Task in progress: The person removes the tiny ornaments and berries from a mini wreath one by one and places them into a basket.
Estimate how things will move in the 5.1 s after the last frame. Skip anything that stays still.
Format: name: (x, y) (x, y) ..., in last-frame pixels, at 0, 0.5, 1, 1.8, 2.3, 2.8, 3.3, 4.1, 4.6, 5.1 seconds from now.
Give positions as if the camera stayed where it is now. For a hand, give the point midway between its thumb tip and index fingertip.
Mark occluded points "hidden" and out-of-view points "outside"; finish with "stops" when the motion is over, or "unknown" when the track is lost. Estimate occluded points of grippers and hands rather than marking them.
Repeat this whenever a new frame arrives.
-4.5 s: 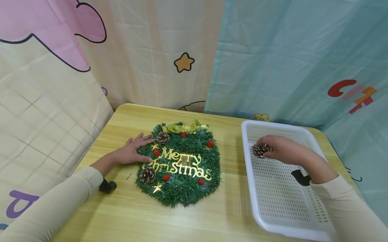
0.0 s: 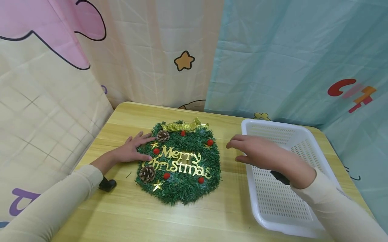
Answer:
right hand: (231, 158) (216, 161) (203, 166) (186, 171) (178, 165) (165, 167) (154, 172) (142, 176) stops

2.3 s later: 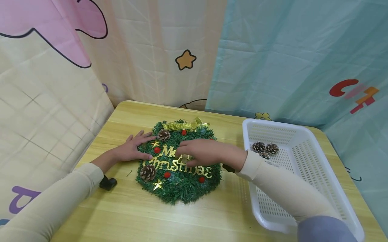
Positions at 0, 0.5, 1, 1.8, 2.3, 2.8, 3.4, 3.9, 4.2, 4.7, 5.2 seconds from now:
brown pine cone with white tips: (148, 173) (148, 173) (148, 173) (148, 173) (147, 173) (146, 173) (146, 173) (148, 165) (151, 159) (163, 151) (175, 150)
right hand: (179, 164) (166, 166) (155, 172) (143, 175) (141, 176) (141, 176) (142, 176) (143, 166) (146, 161) (158, 155) (171, 152)

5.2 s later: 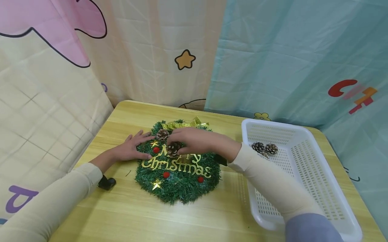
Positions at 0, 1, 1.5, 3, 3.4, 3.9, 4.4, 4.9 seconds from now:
brown pine cone with white tips: (174, 150) (195, 155) (216, 152) (252, 147) (264, 145) (277, 149) (279, 155) (276, 157)
right hand: (170, 152) (192, 158) (214, 156) (251, 149) (262, 148) (273, 153) (276, 157) (275, 160)

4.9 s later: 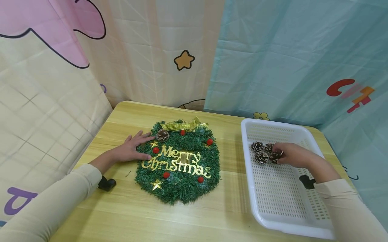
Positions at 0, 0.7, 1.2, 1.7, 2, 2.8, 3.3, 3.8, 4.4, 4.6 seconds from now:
right hand: (274, 159) (273, 161) (273, 160) (274, 158) (274, 154) (257, 139) (233, 136) (211, 137) (188, 135) (184, 134)

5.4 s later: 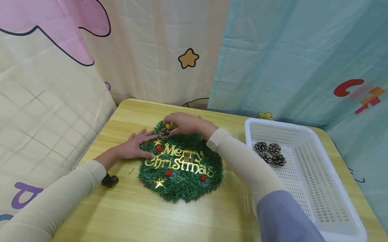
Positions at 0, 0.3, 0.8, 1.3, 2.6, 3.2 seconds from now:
brown pine cone with white tips: (166, 133) (166, 132) (166, 131) (167, 131) (168, 127) (179, 128)

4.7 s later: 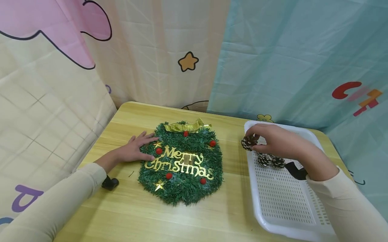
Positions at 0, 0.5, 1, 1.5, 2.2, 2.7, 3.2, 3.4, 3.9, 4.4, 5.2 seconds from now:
brown pine cone with white tips: (249, 142) (269, 157) (275, 166) (274, 171) stops
right hand: (248, 145) (269, 159) (273, 169) (272, 174) (271, 174) (271, 173) (269, 165) (268, 162) (258, 153) (245, 145) (221, 136)

